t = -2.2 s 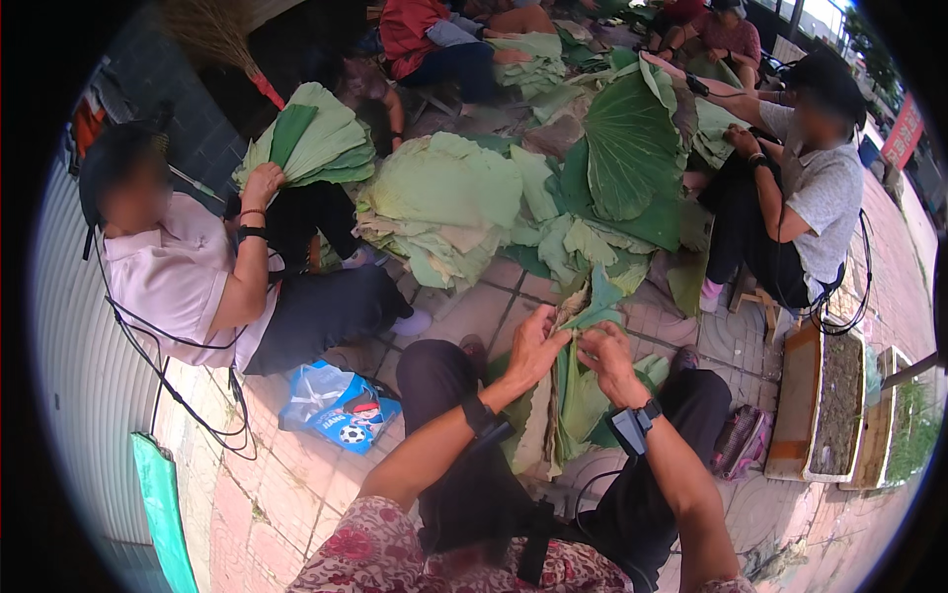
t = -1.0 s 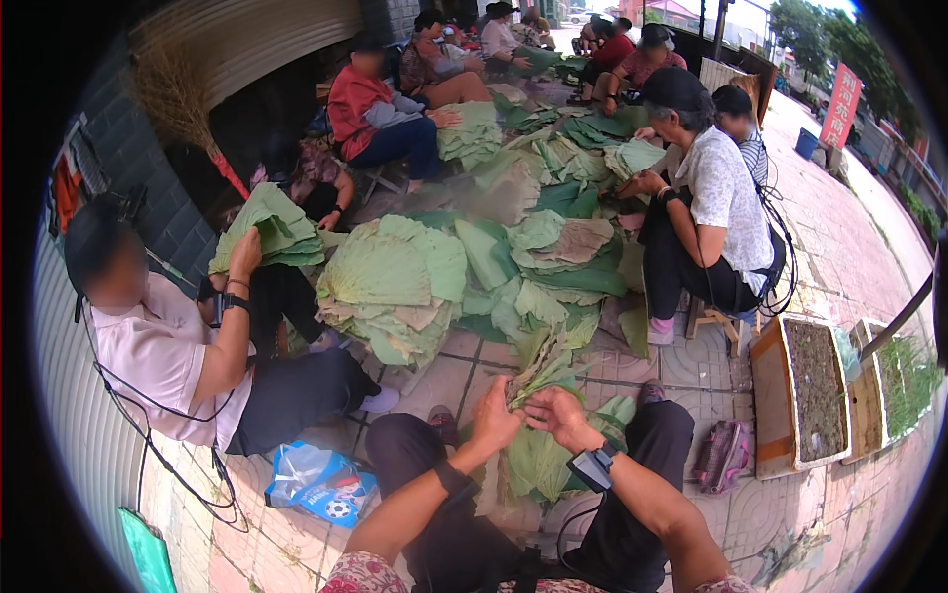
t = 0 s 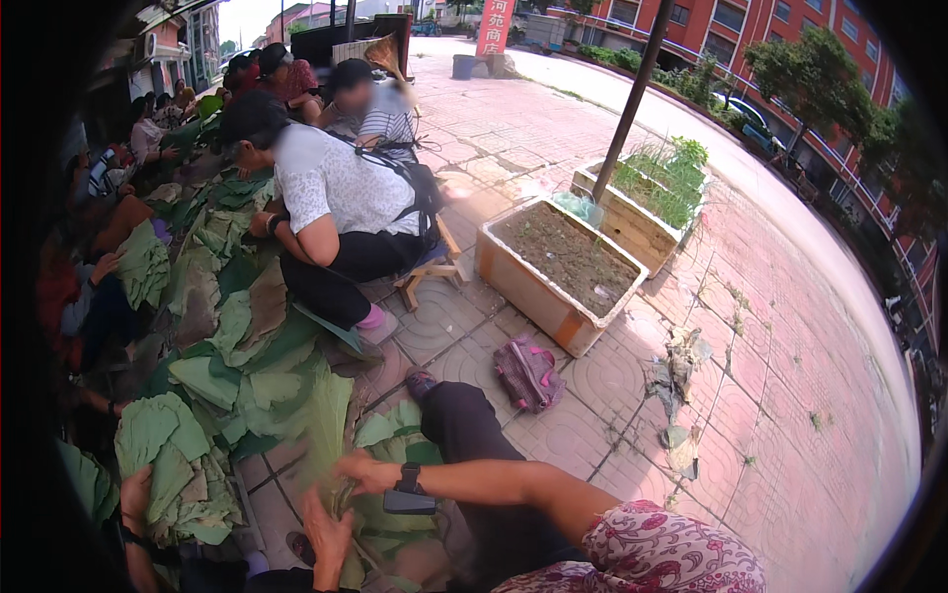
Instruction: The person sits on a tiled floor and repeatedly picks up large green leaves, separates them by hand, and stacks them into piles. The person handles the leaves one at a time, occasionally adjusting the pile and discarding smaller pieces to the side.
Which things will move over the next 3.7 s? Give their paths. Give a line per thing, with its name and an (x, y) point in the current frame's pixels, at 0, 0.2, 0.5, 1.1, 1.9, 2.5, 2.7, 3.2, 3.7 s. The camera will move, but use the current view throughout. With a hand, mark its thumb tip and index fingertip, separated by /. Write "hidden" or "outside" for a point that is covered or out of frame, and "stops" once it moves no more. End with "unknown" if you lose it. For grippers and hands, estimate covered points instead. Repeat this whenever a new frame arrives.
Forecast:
bunch of folded lotus leaves: (329, 460) (327, 459) (334, 459) (357, 520) (316, 565) (315, 562) (315, 560) (321, 556) (322, 532)
pale green lotus leaf: hidden hidden hidden hidden (369, 503) (396, 490) (392, 491) (390, 480) (337, 468)
left hand: (349, 515)/(317, 486) (345, 510)/(323, 486) (340, 504)/(325, 484) (319, 508)/(312, 501) (274, 554)/(274, 552) (296, 566)/(287, 561) (299, 562)/(290, 558) (306, 557)/(294, 548) (304, 529)/(294, 521)
right hand: (331, 476)/(329, 468) (333, 482)/(327, 472) (320, 464)/(323, 469) (318, 459)/(320, 478) (372, 440)/(377, 448) (435, 500)/(438, 498) (426, 511)/(434, 503) (413, 498)/(421, 493) (347, 442)/(351, 444)

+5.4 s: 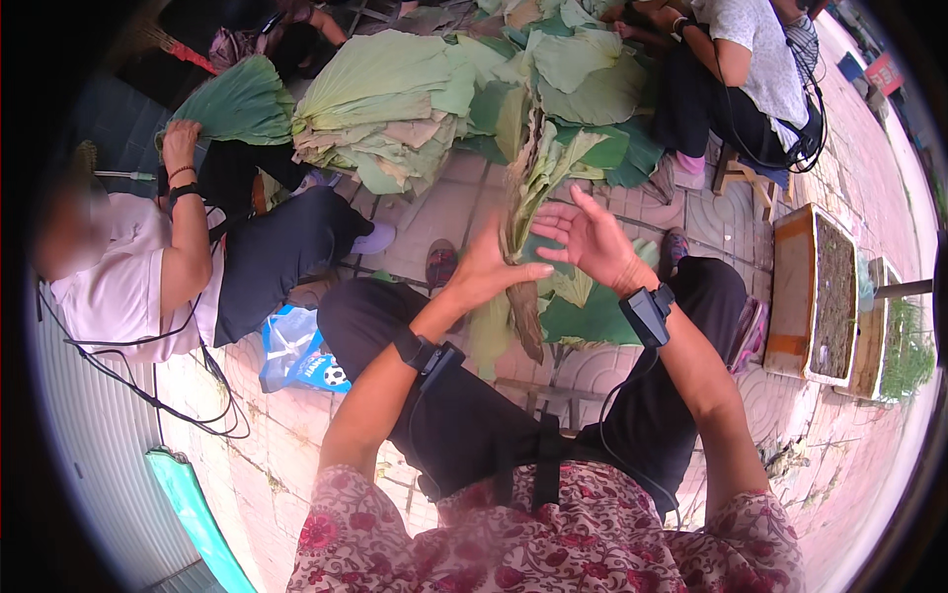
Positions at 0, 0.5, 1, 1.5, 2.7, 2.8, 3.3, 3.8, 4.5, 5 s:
bunch of folded lotus leaves: (530, 215) (489, 261) (467, 252) (485, 241) (529, 239) (539, 246) (554, 237) (557, 240) (518, 245) (513, 241)
pale green lotus leaf: hidden (552, 263) (577, 275) (575, 280) hidden hidden hidden hidden hidden hidden
left hand: (547, 262)/(527, 210) (470, 243)/(449, 229) (440, 246)/(431, 236) (461, 249)/(454, 239) (534, 246)/(508, 224) (543, 251)/(518, 228) (566, 253)/(545, 235) (574, 267)/(546, 240) (505, 235)/(472, 218) (503, 229)/(479, 219)
right hand: (576, 186)/(539, 212) (562, 231)/(548, 249) (583, 295)/(602, 296) (565, 306)/(588, 291) (564, 264)/(559, 262) (562, 258)/(556, 260) (575, 243)/(561, 252) (585, 233)/(565, 254) (554, 249)/(541, 263) (571, 310)/(577, 314)

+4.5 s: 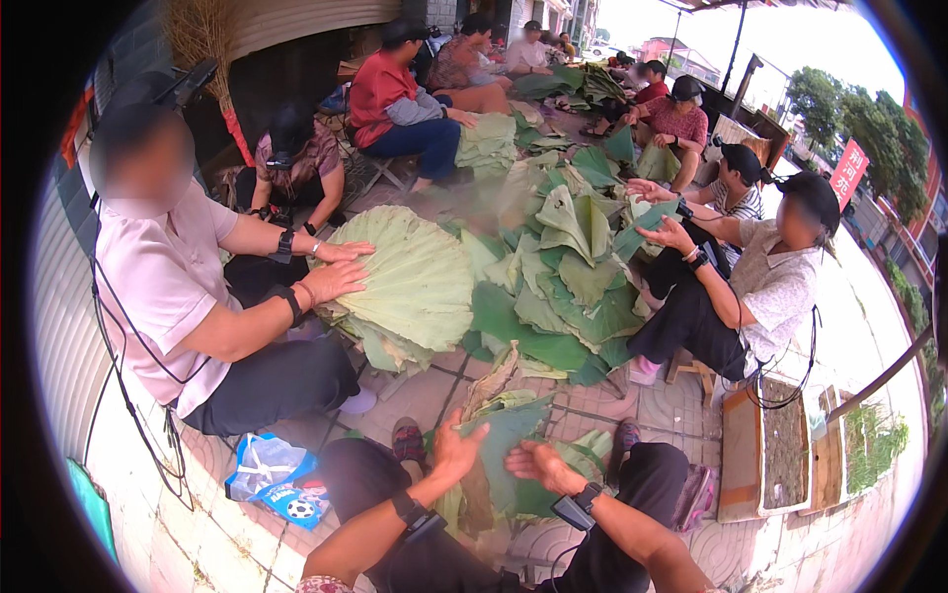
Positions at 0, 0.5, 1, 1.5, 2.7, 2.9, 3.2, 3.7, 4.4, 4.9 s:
bunch of folded lotus leaves: (496, 437) (473, 432) (473, 400) (488, 379) (492, 433) (495, 442) (539, 437) (532, 447) (544, 342) (430, 257)
folded green lotus leaf: hidden (567, 473) (554, 488) (553, 491) (562, 467) (527, 476) hidden hidden hidden hidden
left hand: (487, 428)/(459, 409) (488, 424)/(465, 411) (481, 435)/(470, 428) (481, 449)/(472, 439) (478, 414)/(446, 401) (482, 425)/(452, 407) (513, 427)/(487, 409) (514, 424)/(499, 410) (474, 392)/(458, 367) (471, 409)/(457, 393)
right hand: (523, 442)/(510, 453) (531, 493)/(536, 497) (502, 521)/(502, 503) (511, 519)/(510, 503) (568, 438)/(565, 434) (533, 434)/(531, 435) (517, 435)/(522, 436) (519, 436)/(521, 426) (525, 438)/(530, 423) (568, 467)/(570, 463)

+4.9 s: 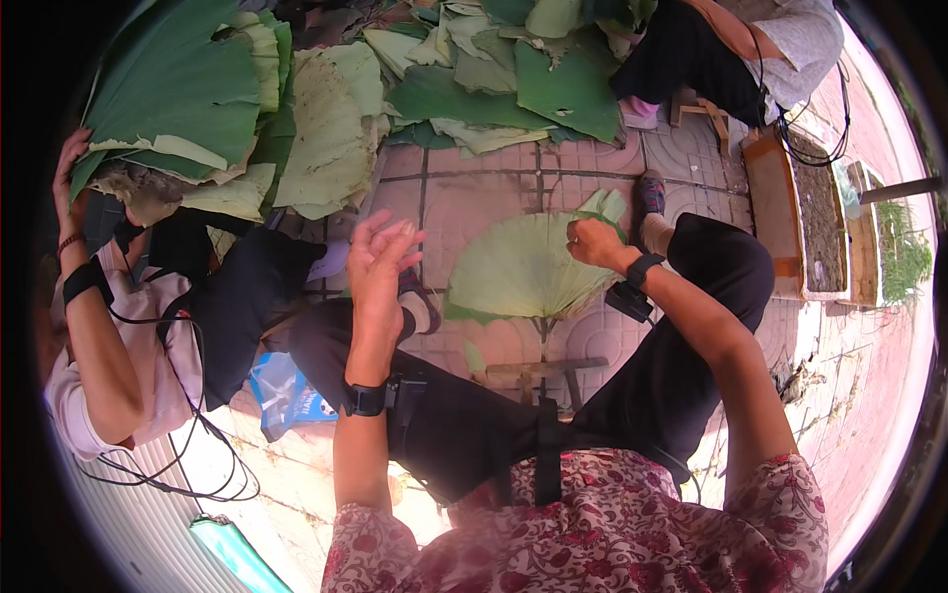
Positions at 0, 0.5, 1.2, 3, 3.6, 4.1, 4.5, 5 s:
bunch of green and brown lotus leaves: (526, 267) (540, 260) (651, 209) (646, 211) (498, 212) (404, 263) (486, 300) (546, 270)
left hand: (405, 228)/(390, 214) (479, 239)/(469, 221) (531, 266)/(519, 224) (574, 208)/(577, 213) (487, 216)/(493, 212) (422, 245)/(427, 241) (464, 240)/(467, 232) (498, 264)/(500, 243)
right hand: (575, 247)/(577, 241) (568, 296)/(575, 294) (563, 228)/(562, 225) (584, 232)/(586, 234) (586, 183)/(566, 187) (579, 147)/(565, 156) (485, 244)/(491, 220) (526, 235)/(528, 217)

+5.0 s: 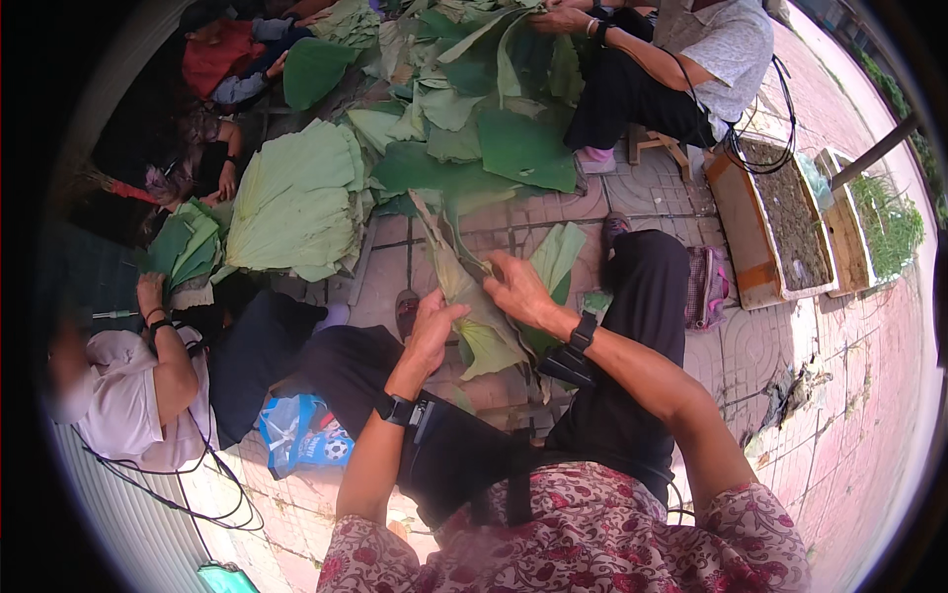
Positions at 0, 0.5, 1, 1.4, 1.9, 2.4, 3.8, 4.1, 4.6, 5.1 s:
bunch of green and brown lotus leaves: (474, 296) (479, 298) (462, 296) (483, 289) (481, 289) (476, 303) (478, 291) (503, 301) (495, 291) (483, 292)
left hand: (464, 307)/(466, 289) (459, 295)/(460, 287) (467, 307)/(470, 280) (462, 302)/(458, 276) (449, 297)/(442, 276) (462, 302)/(448, 261) (505, 294)/(504, 271) (516, 298)/(510, 275) (514, 306)/(485, 266) (464, 277)/(448, 252)
right hand: (486, 280)/(489, 265) (529, 251)/(527, 244) (469, 298)/(475, 274) (507, 268)/(506, 262) (500, 283)/(502, 272) (475, 293)/(478, 276) (516, 271)/(516, 269) (517, 274)/(528, 282) (496, 275)/(496, 276) (503, 253)/(497, 261)

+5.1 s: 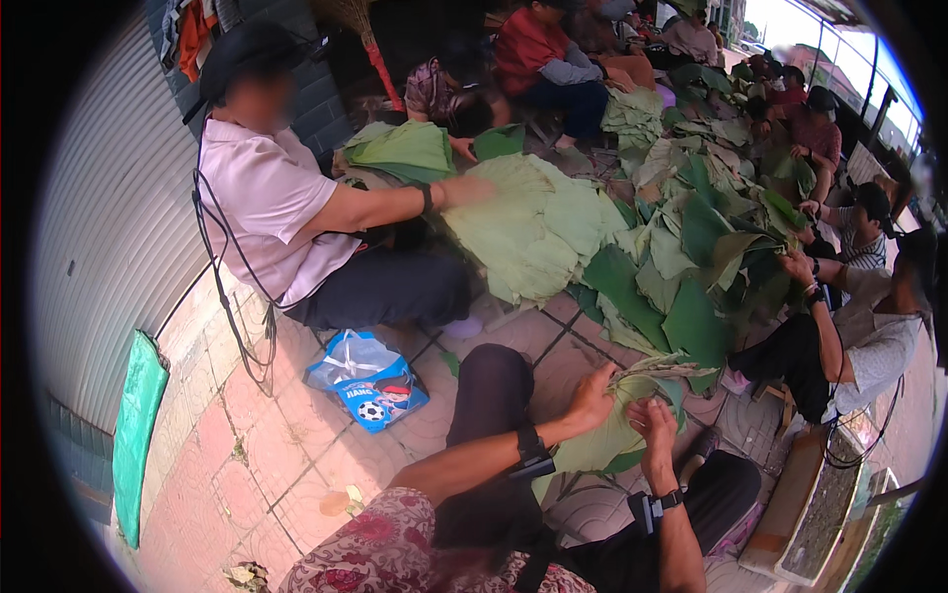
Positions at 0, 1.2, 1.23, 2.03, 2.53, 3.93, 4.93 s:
bunch of green and brown lotus leaves: (615, 415) (611, 440) (610, 438) (628, 398) (627, 404) (612, 362) (572, 388)
heap of loose lotus leaves: (652, 296) (652, 296) (652, 296) (649, 305) (640, 333) (638, 446) (633, 418)
left hand: (612, 394)/(616, 368) (620, 424)/(618, 414) (619, 425)/(617, 415) (621, 407)/(608, 402) (620, 405)/(613, 397) (606, 340)/(606, 315) (577, 369)/(571, 351)
right hand: (652, 402)/(640, 402) (649, 382)/(671, 355) (649, 375)/(670, 344) (659, 317)/(658, 303) (644, 354)/(643, 349) (640, 470)/(644, 466) (640, 461)/(642, 454)

